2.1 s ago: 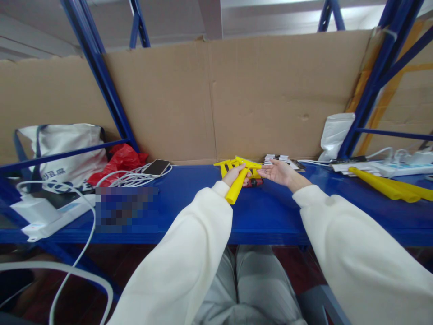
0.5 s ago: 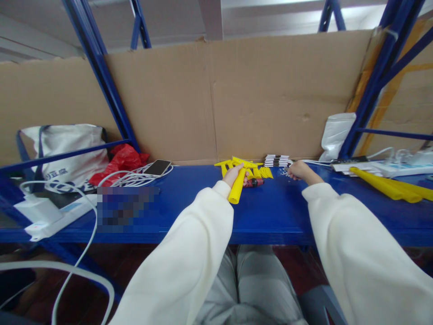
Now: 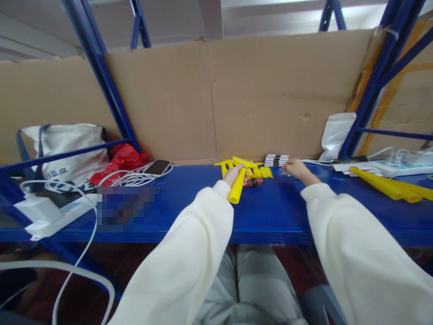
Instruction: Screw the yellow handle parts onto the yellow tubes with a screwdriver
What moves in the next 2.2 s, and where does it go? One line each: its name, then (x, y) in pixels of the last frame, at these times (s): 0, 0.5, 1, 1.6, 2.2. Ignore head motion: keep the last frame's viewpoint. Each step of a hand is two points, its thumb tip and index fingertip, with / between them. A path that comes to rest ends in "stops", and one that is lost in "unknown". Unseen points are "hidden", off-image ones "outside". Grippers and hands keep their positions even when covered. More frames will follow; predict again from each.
red and black screwdriver: (252, 182) (252, 182) (252, 182) (250, 180) (265, 168)
left hand: (244, 163)/(247, 167) (244, 164)/(248, 167) (243, 171)/(241, 166) (239, 170)/(232, 165) (240, 170)/(231, 163)

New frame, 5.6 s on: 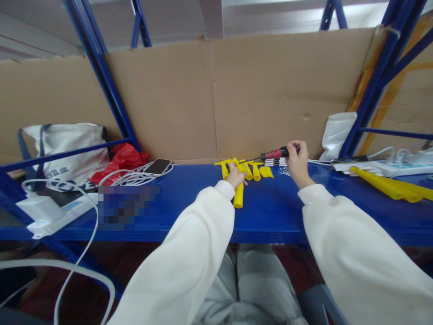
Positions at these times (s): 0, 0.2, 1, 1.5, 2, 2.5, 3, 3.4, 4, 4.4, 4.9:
left hand: (250, 172)/(239, 163) (249, 172)/(238, 163) (239, 171)/(233, 163) stops
right hand: (286, 140)/(291, 146) (285, 139)/(291, 147) (277, 142)/(283, 151) (277, 144)/(282, 152) stops

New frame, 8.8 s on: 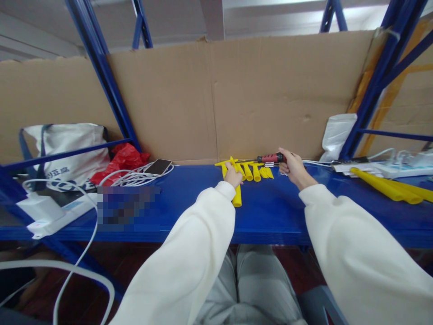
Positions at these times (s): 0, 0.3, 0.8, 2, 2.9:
red and black screwdriver: (269, 158) (272, 156) (270, 166) (258, 182) (258, 182)
left hand: (238, 172)/(234, 164) (240, 172)/(236, 164) (241, 172)/(237, 164) (256, 177)/(255, 167) (252, 176)/(252, 166)
right hand: (276, 145)/(282, 154) (283, 142)/(288, 151) (276, 151)/(281, 158) (253, 167)/(260, 169) (284, 168)/(282, 170)

